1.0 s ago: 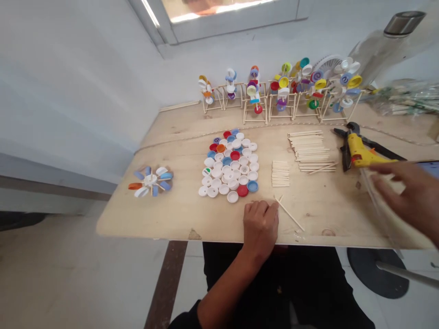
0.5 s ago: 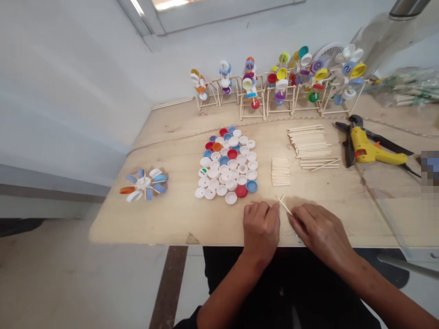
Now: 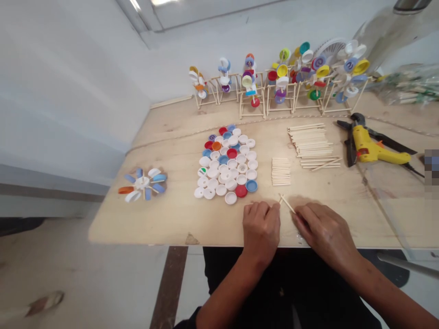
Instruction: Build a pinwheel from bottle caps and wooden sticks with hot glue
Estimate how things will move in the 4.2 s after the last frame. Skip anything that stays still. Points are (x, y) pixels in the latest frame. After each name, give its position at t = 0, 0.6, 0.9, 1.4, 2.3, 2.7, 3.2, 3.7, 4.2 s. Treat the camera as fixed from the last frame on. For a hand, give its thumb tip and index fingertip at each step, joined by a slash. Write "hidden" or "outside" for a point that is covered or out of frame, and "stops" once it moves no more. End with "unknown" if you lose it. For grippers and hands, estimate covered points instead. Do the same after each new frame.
thin wooden stick: (324, 164) (324, 164) (324, 164) (324, 164) (324, 164) (324, 164) (324, 164) (325, 162) (307, 216)
left hand: (275, 211)/(278, 209) (275, 212)/(280, 205) (275, 211)/(281, 205) (274, 211)/(280, 205) (258, 228)/(267, 228) (260, 229)/(267, 232) stops
right hand: (297, 214)/(298, 218) (298, 215)/(288, 202) (299, 214)/(287, 202) (299, 214)/(287, 203) (315, 228)/(311, 223) (313, 234)/(308, 233) (339, 172)/(334, 171) (332, 164)/(335, 168) (314, 216)/(317, 219)

